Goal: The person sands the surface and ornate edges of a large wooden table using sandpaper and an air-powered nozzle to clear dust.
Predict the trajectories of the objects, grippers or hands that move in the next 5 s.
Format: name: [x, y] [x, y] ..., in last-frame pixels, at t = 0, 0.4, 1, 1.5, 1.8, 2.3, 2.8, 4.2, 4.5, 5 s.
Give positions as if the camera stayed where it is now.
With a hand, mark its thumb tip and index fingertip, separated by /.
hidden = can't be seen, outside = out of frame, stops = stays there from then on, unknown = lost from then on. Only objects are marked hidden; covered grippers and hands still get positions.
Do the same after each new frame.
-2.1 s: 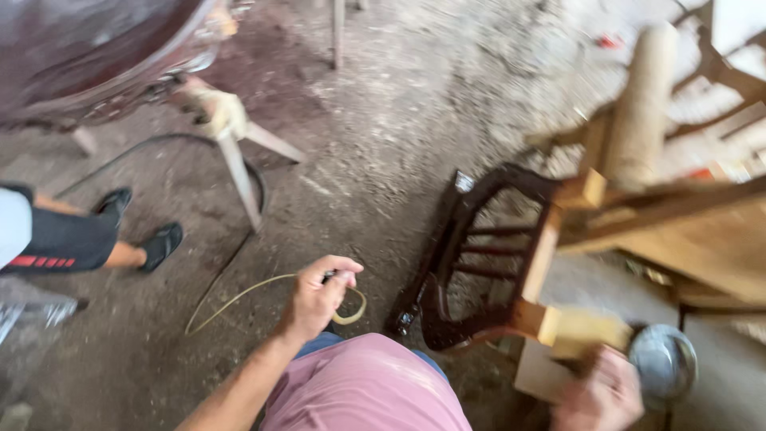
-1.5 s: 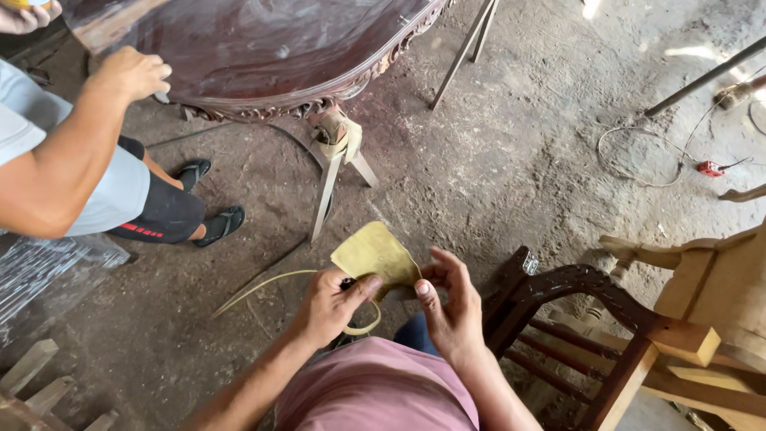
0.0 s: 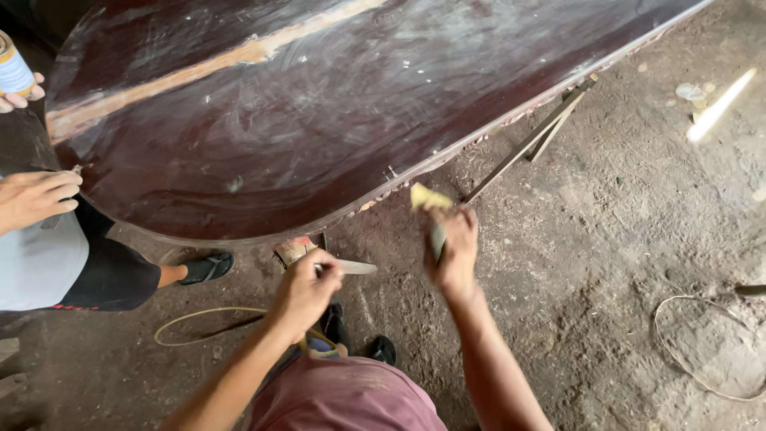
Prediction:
yellow sandpaper sheet: [432, 211] [408, 202] [366, 205] [378, 162] [422, 126] [447, 120] [458, 115] [373, 134] [370, 129] [366, 98]
air nozzle with yellow hose: [316, 273] [268, 248] [281, 226] [277, 221] [273, 220] [277, 208] [280, 206] [327, 262] stops
left hand: [335, 274]/[335, 278] [279, 232]/[284, 223] [291, 223]/[290, 210] [290, 217]/[289, 204] [287, 219]/[285, 207] [291, 197]/[288, 191] [294, 196]/[291, 188] [328, 241]/[319, 242] stops
right hand: [432, 234]/[425, 211] [392, 222]/[389, 211] [364, 231]/[357, 209] [390, 179]/[388, 157] [413, 139]/[412, 121] [435, 127]/[443, 117] [428, 124]/[437, 105] [398, 143]/[377, 146] [397, 139]/[378, 143] [391, 120]/[376, 121]

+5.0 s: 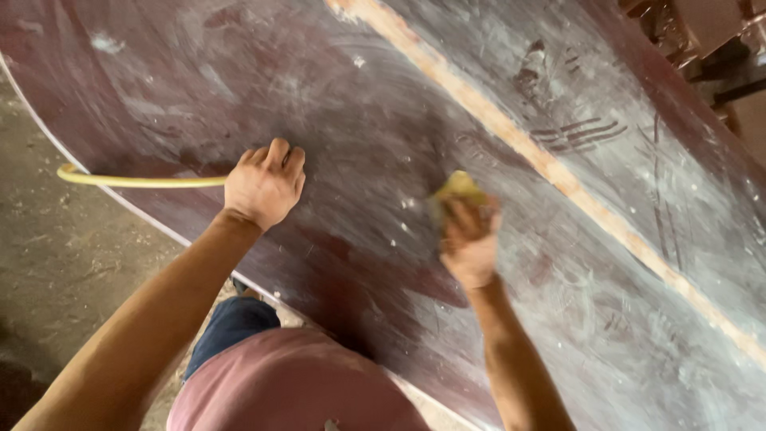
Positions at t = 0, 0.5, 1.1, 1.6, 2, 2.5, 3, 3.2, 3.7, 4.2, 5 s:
yellow sandpaper sheet: [461, 196] [443, 197] [462, 213] [422, 195] [438, 201] [449, 204] [443, 217] [427, 210] [459, 278] [431, 259] [546, 372]
air nozzle with yellow hose: [273, 170] [274, 172] [272, 174] [275, 171] [275, 166] [275, 156] [279, 161] [279, 162] [297, 125] [347, 104] [437, 236]
left hand: [299, 168]/[292, 162] [300, 168]/[294, 162] [298, 168]/[293, 160] [301, 170]/[296, 162] [298, 160]/[294, 154] [301, 153]/[293, 153] [305, 159]/[298, 154] [305, 159]/[300, 152] [323, 126]/[323, 120] [370, 113]/[368, 110] [233, 210]/[201, 209]
right hand: [440, 224]/[438, 209] [413, 233]/[408, 210] [437, 242]/[434, 222] [411, 245]/[412, 225] [418, 245]/[415, 225] [421, 234]/[423, 213] [411, 257]/[406, 235] [405, 251]/[400, 231] [361, 286]/[371, 250] [384, 257]/[405, 237] [517, 347]/[528, 336]

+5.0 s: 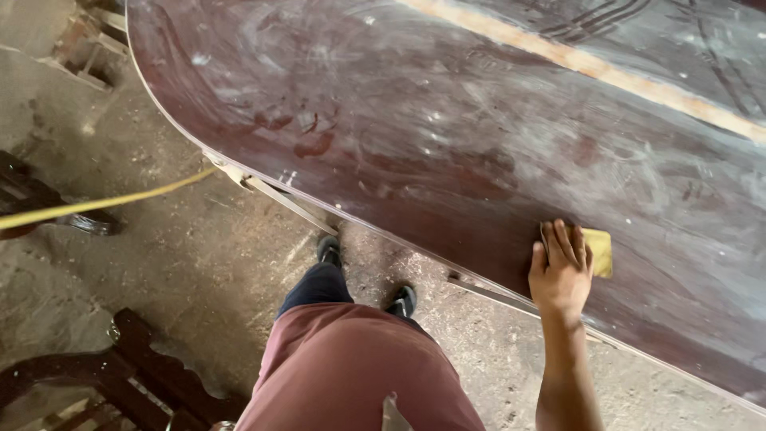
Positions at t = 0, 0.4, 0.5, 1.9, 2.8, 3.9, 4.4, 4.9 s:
yellow sandpaper sheet: [585, 251] [649, 330] [693, 377] [584, 300] [562, 265] [534, 255] [699, 335] outside
air nozzle with yellow hose: [310, 133] [350, 152] [400, 162] [438, 239] [438, 243] [442, 243] [451, 243] [446, 248]
left hand: [155, 168]/[144, 179] [363, 192]/[349, 172] [418, 171]/[407, 156] [462, 225]/[447, 234] [460, 230]/[448, 235] [462, 228]/[451, 234] [474, 227]/[462, 235] [463, 235]/[453, 246]
right hand: [535, 240]/[543, 224] [602, 313]/[614, 291] [633, 337]/[648, 318] [555, 335]/[547, 319] [526, 296]/[514, 272] [495, 278]/[489, 245] [623, 321]/[642, 287] outside

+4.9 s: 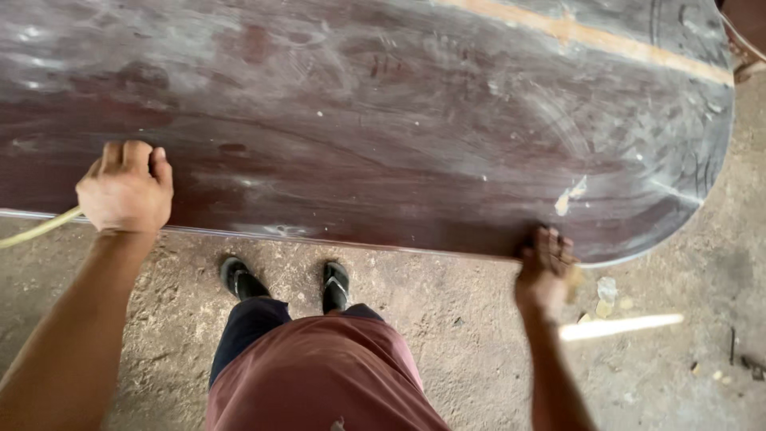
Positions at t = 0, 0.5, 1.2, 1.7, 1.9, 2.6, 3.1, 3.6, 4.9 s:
yellow sandpaper sheet: [560, 273] [519, 244] [387, 169] [300, 115] [390, 145] [527, 204] [519, 197] [535, 199] [538, 186]
air nozzle with yellow hose: [132, 175] [191, 195] [218, 190] [212, 183] [206, 188] [305, 221] [389, 225] [392, 222] [385, 223]
left hand: [155, 154]/[143, 170] [218, 174]/[199, 185] [240, 169]/[230, 172] [233, 172]/[224, 172] [235, 174]/[223, 176] [334, 200]/[317, 209] [409, 202]/[399, 213] stops
right hand: [515, 256]/[509, 230] [488, 223]/[481, 202] [330, 160]/[324, 129] [271, 148]/[260, 126] [347, 164]/[340, 137] [493, 208]/[489, 184] [495, 221]/[481, 208] [498, 219]/[484, 206] [495, 208]/[485, 179]

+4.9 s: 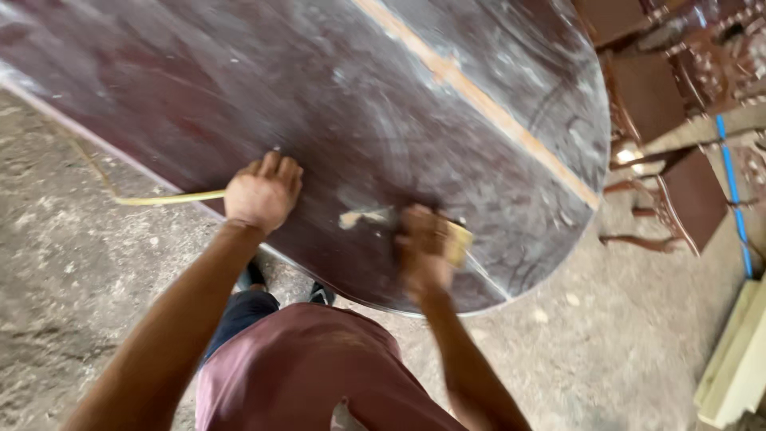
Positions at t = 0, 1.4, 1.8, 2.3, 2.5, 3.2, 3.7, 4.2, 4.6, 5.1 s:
yellow sandpaper sheet: [445, 241] [420, 224] [410, 210] [435, 213] [404, 203] [391, 205] [383, 201] [406, 236] [394, 226] [357, 195]
air nozzle with yellow hose: [269, 181] [289, 188] [286, 184] [285, 180] stops
right hand: [397, 241]/[399, 208] [388, 244]/[381, 226] [390, 240]/[381, 224] [408, 240]/[398, 224] [382, 231]/[374, 215] [360, 230]/[353, 210] [361, 231]/[353, 211] [364, 246]/[359, 220] [356, 241]/[352, 215] [323, 224]/[321, 197]

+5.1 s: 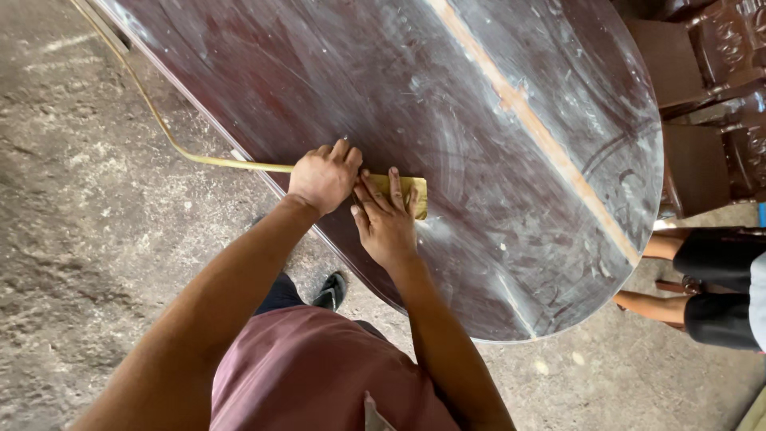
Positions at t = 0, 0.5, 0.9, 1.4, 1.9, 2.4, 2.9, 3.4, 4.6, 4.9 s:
yellow sandpaper sheet: [399, 196] [421, 212] [432, 224] [417, 207] [437, 237] [420, 212] [439, 225] [490, 276] [448, 246] [431, 212]
right hand: [361, 218]/[363, 192] [392, 237]/[392, 218] [397, 241]/[395, 221] [387, 222]/[385, 205] [396, 240]/[395, 218] [388, 231]/[386, 211] [399, 239]/[395, 219] [433, 261]/[435, 239] [408, 244]/[409, 219] [397, 235]/[395, 214]

